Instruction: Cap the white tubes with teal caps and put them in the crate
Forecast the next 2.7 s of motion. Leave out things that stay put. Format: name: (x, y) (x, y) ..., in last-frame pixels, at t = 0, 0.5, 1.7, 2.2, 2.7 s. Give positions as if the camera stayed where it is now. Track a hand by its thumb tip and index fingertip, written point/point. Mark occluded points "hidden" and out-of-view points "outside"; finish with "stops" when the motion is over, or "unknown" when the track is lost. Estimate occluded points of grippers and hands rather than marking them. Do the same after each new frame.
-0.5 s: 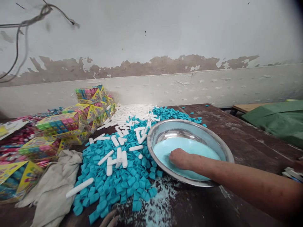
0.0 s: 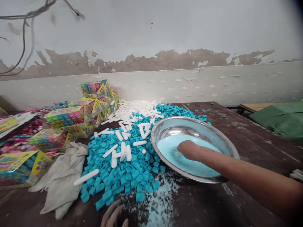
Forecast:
bunch of white tubes: (178, 152) (176, 154) (185, 147) (122, 189) (134, 203)
right hand: (182, 156)/(181, 159) (182, 160)/(180, 159) (192, 155)/(179, 144) (168, 194)/(163, 197) (150, 192)/(147, 189)

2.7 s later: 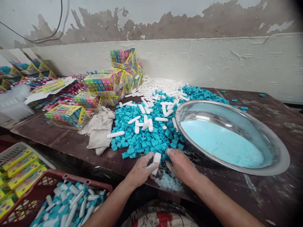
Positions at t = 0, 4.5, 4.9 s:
teal cap: hidden (170, 160) (168, 170)
right hand: (169, 160)/(166, 157) (174, 163)/(170, 158) (170, 174)/(167, 168)

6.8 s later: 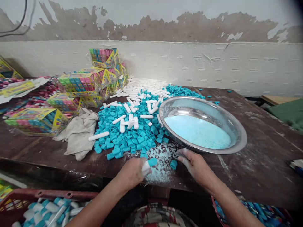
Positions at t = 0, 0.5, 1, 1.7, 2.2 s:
bunch of white tubes: (147, 166) (149, 169) (158, 178) hidden hidden
teal cap: (174, 164) (173, 167) (164, 175) hidden hidden
left hand: (151, 171)/(147, 170) (153, 174)/(148, 175) (161, 184)/(158, 182) outside/(40, 214) (96, 139)/(100, 139)
right hand: (176, 158)/(172, 156) (175, 167)/(174, 165) (164, 174)/(166, 178) unknown

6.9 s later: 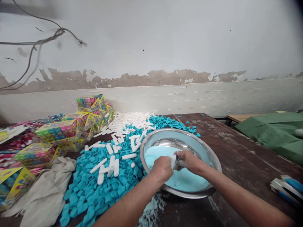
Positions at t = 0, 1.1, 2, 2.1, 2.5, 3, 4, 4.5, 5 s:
bunch of white tubes: (173, 161) (102, 201) outside outside outside outside outside outside outside
teal cap: hidden hidden (122, 213) (122, 213) (121, 213) (123, 217) (129, 223) (98, 215) (112, 218)
teal cap: hidden hidden outside outside outside hidden hidden outside (126, 209)
left hand: (172, 168)/(171, 166) (110, 202)/(112, 201) outside outside outside outside outside (99, 226)/outside outside
right hand: (180, 165)/(170, 159) (153, 210)/(147, 209) (128, 214)/(121, 205) (130, 212)/(124, 204) (124, 217)/(121, 211) (124, 216)/(126, 215) outside/(129, 223) outside (125, 212)/(125, 210)

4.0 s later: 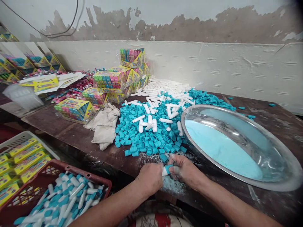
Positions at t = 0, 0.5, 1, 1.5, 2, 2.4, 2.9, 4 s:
bunch of white tubes: (164, 171) (137, 158) (148, 163) (156, 168) (159, 170) (155, 170) (142, 161) (142, 163)
teal cap: (169, 169) (143, 152) (154, 159) (162, 165) (164, 167) (161, 169) (146, 157) (146, 160)
teal cap: hidden (154, 167) (168, 159) (168, 161) (171, 164) (172, 167) hidden hidden
left hand: (159, 176)/(160, 172) (144, 160)/(140, 159) (153, 167)/(150, 166) (160, 173)/(155, 171) (163, 174)/(158, 170) (163, 176)/(156, 175) (150, 162)/(148, 163) (150, 163)/(147, 166)
right hand: (167, 170)/(171, 169) (160, 167)/(157, 167) (167, 161)/(166, 159) (168, 160)/(170, 162) (172, 162)/(174, 167) (174, 165)/(172, 169) (170, 156)/(166, 157) (174, 160)/(174, 161)

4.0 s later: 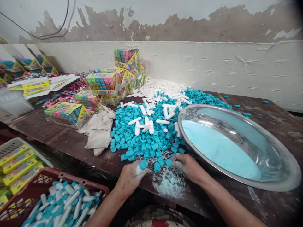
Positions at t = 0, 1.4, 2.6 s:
bunch of white tubes: (139, 168) (151, 168) hidden
teal cap: (143, 165) (155, 164) hidden
left hand: (147, 168)/(144, 171) (159, 170)/(157, 169) (60, 199)/(55, 192)
right hand: (172, 163)/(172, 164) (167, 164)/(169, 165) (168, 166)/(169, 172)

